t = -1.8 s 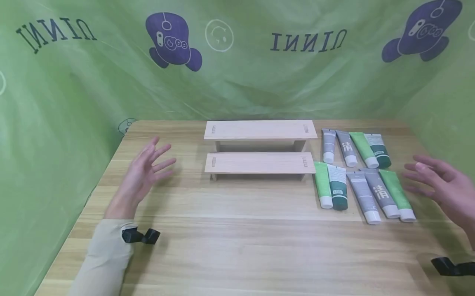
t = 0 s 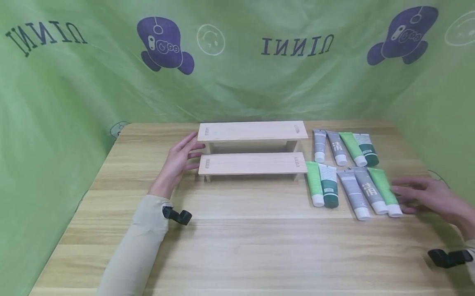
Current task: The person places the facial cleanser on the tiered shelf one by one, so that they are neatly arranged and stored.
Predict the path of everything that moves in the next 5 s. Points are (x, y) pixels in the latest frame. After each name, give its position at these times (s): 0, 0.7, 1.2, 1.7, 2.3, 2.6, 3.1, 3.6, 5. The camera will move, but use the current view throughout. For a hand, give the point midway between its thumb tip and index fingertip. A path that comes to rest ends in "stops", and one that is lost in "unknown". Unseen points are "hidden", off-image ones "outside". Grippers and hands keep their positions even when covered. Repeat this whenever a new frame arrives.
light green cleanser tube: (384, 192) (384, 192) (383, 192) (385, 191) (389, 187) (387, 182) (371, 171) (346, 161) (280, 146)
right hand: (395, 188) (392, 189) (391, 190) (393, 189) (397, 184) (395, 181) (379, 171) (353, 160) (283, 148)

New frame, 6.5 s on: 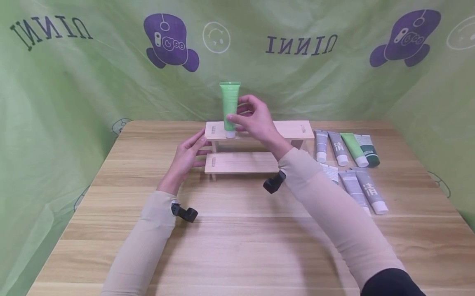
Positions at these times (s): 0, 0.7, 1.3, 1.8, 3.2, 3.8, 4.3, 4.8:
light green cleanser tube: (230, 109) (223, 108) stops
right hand: (230, 110) (223, 108) (221, 109) (221, 109) (266, 130) (303, 146) (338, 157) (366, 166)

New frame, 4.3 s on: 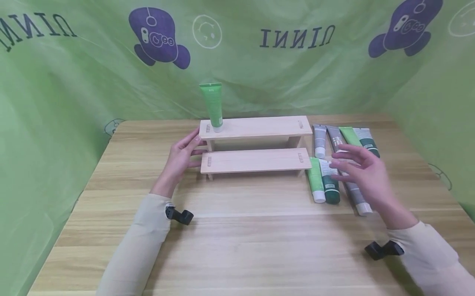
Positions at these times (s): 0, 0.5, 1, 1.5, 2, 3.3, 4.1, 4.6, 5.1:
gray tube with large white characters: (372, 187) (372, 187) (372, 187) (372, 187) (369, 186) (370, 185) (359, 177) (328, 166) (292, 151)
right hand: (338, 154) (366, 163) (382, 170) (380, 176) (374, 177) (375, 176) (365, 169) (330, 157) (294, 143)

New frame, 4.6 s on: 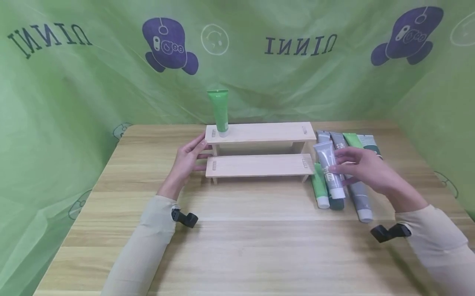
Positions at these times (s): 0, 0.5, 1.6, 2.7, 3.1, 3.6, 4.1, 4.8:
gray tube with large white characters: (330, 169) (295, 154) (251, 116) (241, 108) stops
right hand: (333, 162) (297, 147) (254, 111) (243, 105) (244, 105) (244, 105) (246, 110) (273, 120)

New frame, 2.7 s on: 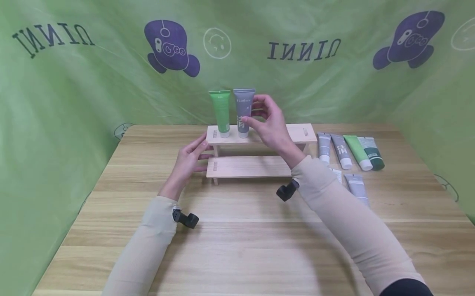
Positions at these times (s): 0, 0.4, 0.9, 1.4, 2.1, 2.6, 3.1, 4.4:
right hand: (247, 109) (247, 109) (248, 109) (249, 114) (277, 124) (316, 143) (348, 166) (376, 192)

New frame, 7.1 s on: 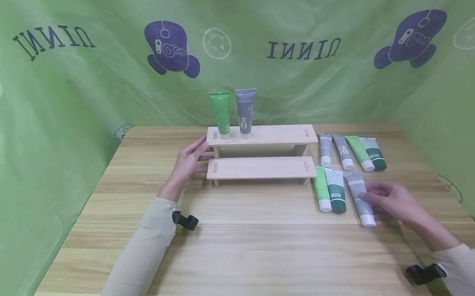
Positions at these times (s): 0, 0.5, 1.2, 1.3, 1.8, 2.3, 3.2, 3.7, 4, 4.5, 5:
gray tube with fine print: (361, 200) (363, 196) (344, 180) (340, 177) (321, 161) (305, 144) (276, 116) (265, 108) (266, 112) stops
right hand: (365, 193) (370, 190) (350, 175) (346, 171) (326, 159) (310, 140) (281, 112) (270, 107) (270, 109) stops

